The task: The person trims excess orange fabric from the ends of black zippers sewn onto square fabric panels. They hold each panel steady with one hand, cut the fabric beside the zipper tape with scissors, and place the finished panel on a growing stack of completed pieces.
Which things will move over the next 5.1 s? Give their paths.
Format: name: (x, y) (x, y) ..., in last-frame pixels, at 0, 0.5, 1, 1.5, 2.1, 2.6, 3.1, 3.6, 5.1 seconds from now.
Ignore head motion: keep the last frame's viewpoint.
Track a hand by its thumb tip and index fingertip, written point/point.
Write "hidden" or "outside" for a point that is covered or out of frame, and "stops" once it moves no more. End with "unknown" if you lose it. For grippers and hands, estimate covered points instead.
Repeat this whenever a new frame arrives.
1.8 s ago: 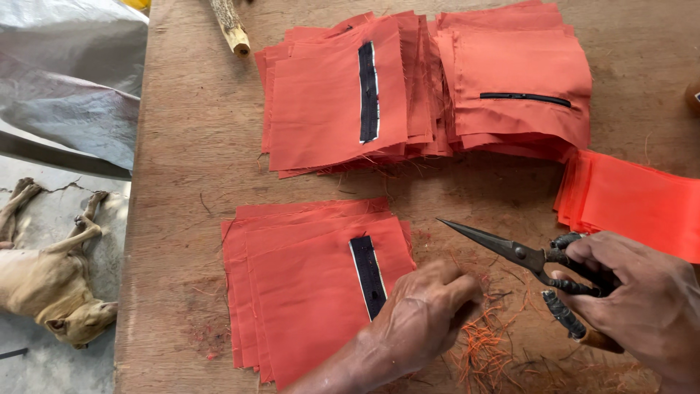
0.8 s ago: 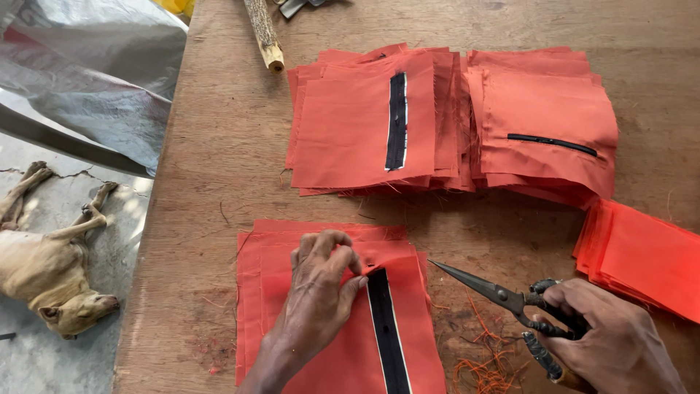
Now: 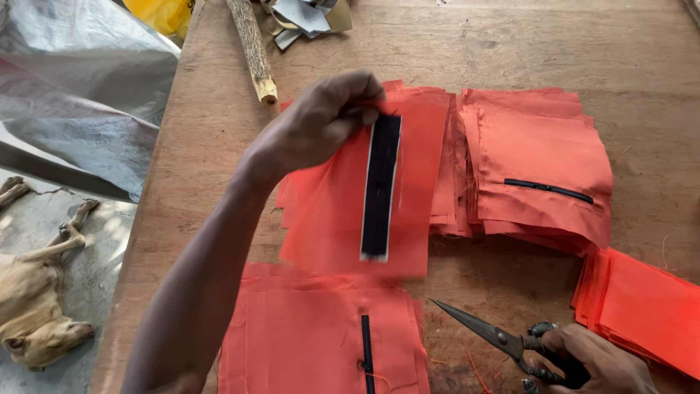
metal scissors with wrapped handles: (510, 343) (512, 344) (510, 366) outside outside outside (447, 374) (451, 369) (499, 388)
orange fabric panel with black zipper: (363, 188) (355, 164) stops
orange fabric panel with black zipper: (328, 350) (328, 350) (328, 350) (328, 350) (336, 361) (336, 376) (311, 355) (310, 357) (308, 361)
left hand: (364, 116)/(377, 111) (430, 190)/(411, 140) (387, 356)/(381, 349) (369, 368)/(366, 366) (371, 371)/(368, 369) outside/(359, 339) (324, 365)/(354, 332) (346, 348)/(354, 348) (372, 373)/(375, 373)
right hand: (532, 367)/(553, 348) (535, 369)/(554, 350) outside/(556, 365) outside/(522, 379) outside outside outside/(490, 370) outside/(493, 361) outside/(547, 380)

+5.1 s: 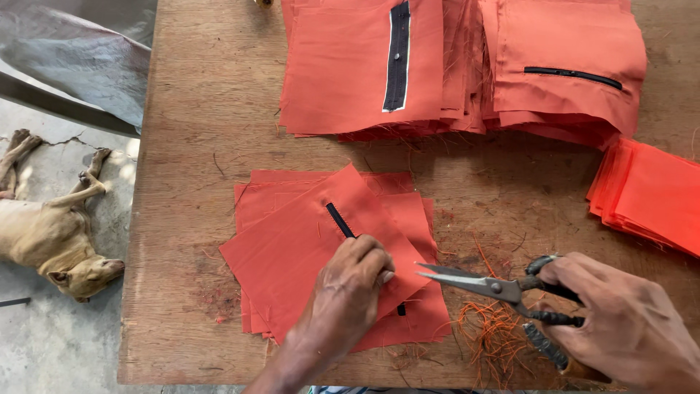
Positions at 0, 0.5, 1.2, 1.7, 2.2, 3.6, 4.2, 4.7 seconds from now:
metal scissors with wrapped handles: (505, 290) (469, 286) (527, 266) (507, 264) (532, 252) (477, 283) stops
orange fabric panel with black zipper: (324, 266) (327, 267) (331, 267) (342, 267) (351, 272) (346, 293) stops
left hand: (384, 272)/(386, 271) (388, 268)/(385, 267) (437, 300)/(425, 297) (326, 219)/(321, 213) (369, 325)/(371, 311) (373, 247)/(374, 252) (367, 261)/(371, 257) (356, 233)/(354, 234)
right hand: (548, 324)/(554, 280) (514, 310)/(506, 276) (561, 295)/(570, 261) (540, 289)/(554, 255) (570, 289)/(586, 252) (525, 312)/(522, 272) stops

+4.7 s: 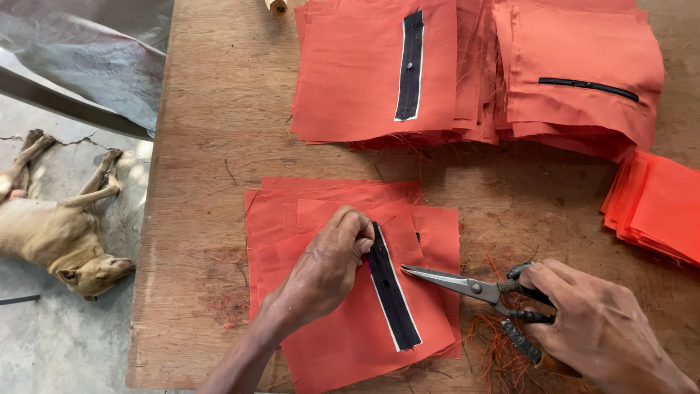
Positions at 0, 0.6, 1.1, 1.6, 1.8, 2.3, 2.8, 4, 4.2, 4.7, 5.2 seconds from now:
metal scissors with wrapped handles: (486, 291) (461, 261) (501, 246) (495, 264) (476, 265) (466, 252) (465, 251) (501, 277) (497, 287) (487, 297) (494, 291)
orange fabric panel with black zipper: (352, 300) (356, 299) (353, 296) (352, 298) (356, 297) (363, 298) (358, 298) (355, 287) (357, 284) (366, 92) (352, 76)
left hand: (365, 241)/(363, 242) (376, 236)/(372, 237) (406, 268)/(431, 253) (392, 235)/(378, 232) (384, 222)/(375, 226) (381, 220)/(371, 227) (384, 218)/(374, 224) (369, 245)/(357, 231) (362, 239)/(363, 231) outside (425, 139)/(431, 111)
right hand: (531, 322)/(531, 282) (497, 287)/(499, 254) (536, 278)/(546, 257) (543, 296)/(542, 255) (518, 296)/(522, 261) (507, 283)/(505, 241) (497, 274)/(507, 249) (522, 297)/(536, 273) (520, 306)/(535, 290) (526, 298)/(532, 301) (520, 306)/(534, 295)

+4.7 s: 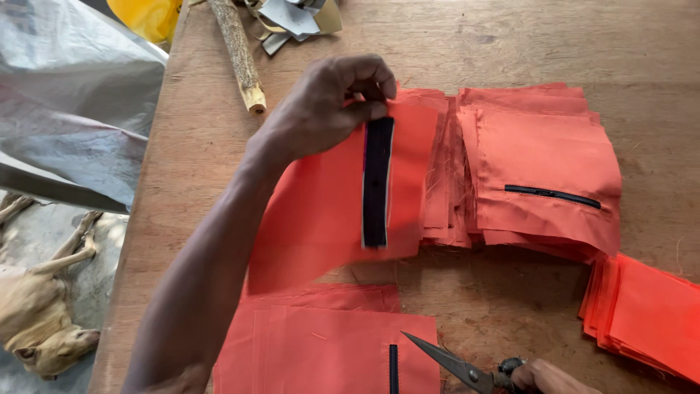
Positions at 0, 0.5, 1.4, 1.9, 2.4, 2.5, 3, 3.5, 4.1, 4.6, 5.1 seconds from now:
metal scissors with wrapped handles: (479, 379) (484, 379) (514, 389) outside outside (500, 382) outside outside outside outside outside
orange fabric panel with black zipper: (341, 192) (327, 179) stops
left hand: (381, 107)/(385, 97) (399, 243)/(404, 219) outside/(386, 377) (376, 381)/(376, 376) (374, 376)/(379, 372) outside outside outside outside outside outside
right hand: (519, 381)/(525, 385) outside/(526, 384) outside/(563, 390) outside/(518, 390) outside outside/(548, 391) outside outside/(512, 393) outside/(511, 393) outside outside

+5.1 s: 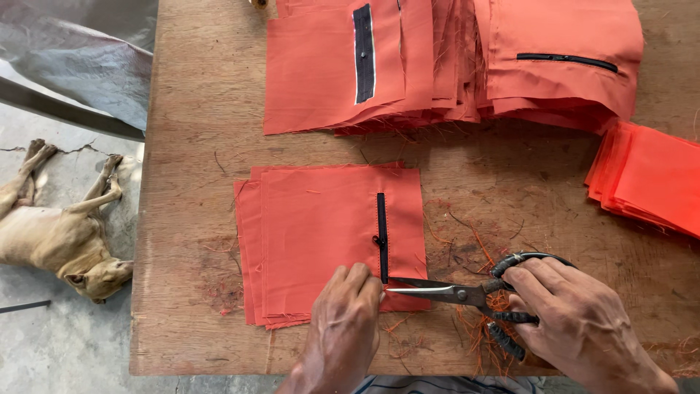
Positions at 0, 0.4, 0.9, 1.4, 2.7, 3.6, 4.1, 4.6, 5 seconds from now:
metal scissors with wrapped handles: (470, 295) (469, 296) (465, 295) (465, 294) (505, 263) (504, 252) (513, 234) (515, 230) (521, 234)
left hand: (367, 296)/(375, 292) (377, 287)/(375, 284) (383, 290)/(382, 271) (370, 298)/(388, 281) (380, 251)/(377, 249) (352, 181)/(349, 176) (399, 179)/(399, 177) (416, 189)/(417, 181) (371, 180)/(376, 164)
right hand: (512, 307)/(512, 272) (513, 306)/(512, 276) (510, 306)/(504, 273) (518, 309)/(508, 275) (539, 286)/(553, 258) (527, 268)/(549, 249) (531, 247)/(560, 228) (537, 253)/(563, 229) (541, 250)/(572, 232)

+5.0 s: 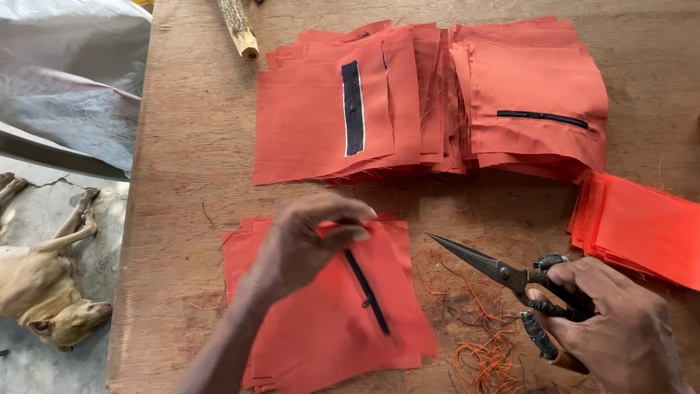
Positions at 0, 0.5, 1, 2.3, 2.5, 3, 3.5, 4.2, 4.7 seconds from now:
metal scissors with wrapped handles: (512, 277) (527, 281) (509, 290) (470, 268) (467, 269) (465, 257) (463, 256) (450, 250) (488, 251)
orange fabric panel with black zipper: (334, 301) (306, 255) (336, 278) stops
left hand: (363, 231)/(368, 215) (346, 327)/(371, 285) (380, 304)/(379, 288) (382, 244)/(368, 244) (378, 246)/(369, 253) (372, 235)/(359, 237) (373, 242)/(367, 242) (372, 225)/(365, 230) (456, 317)/(476, 303)
right hand: (532, 294)/(560, 275) (546, 302)/(573, 281) (541, 324)/(555, 289) (514, 297)/(512, 259) (512, 299)/(511, 260) (502, 280)/(505, 246) (497, 279)/(503, 248) (484, 263)/(487, 241) (522, 286)/(534, 251)

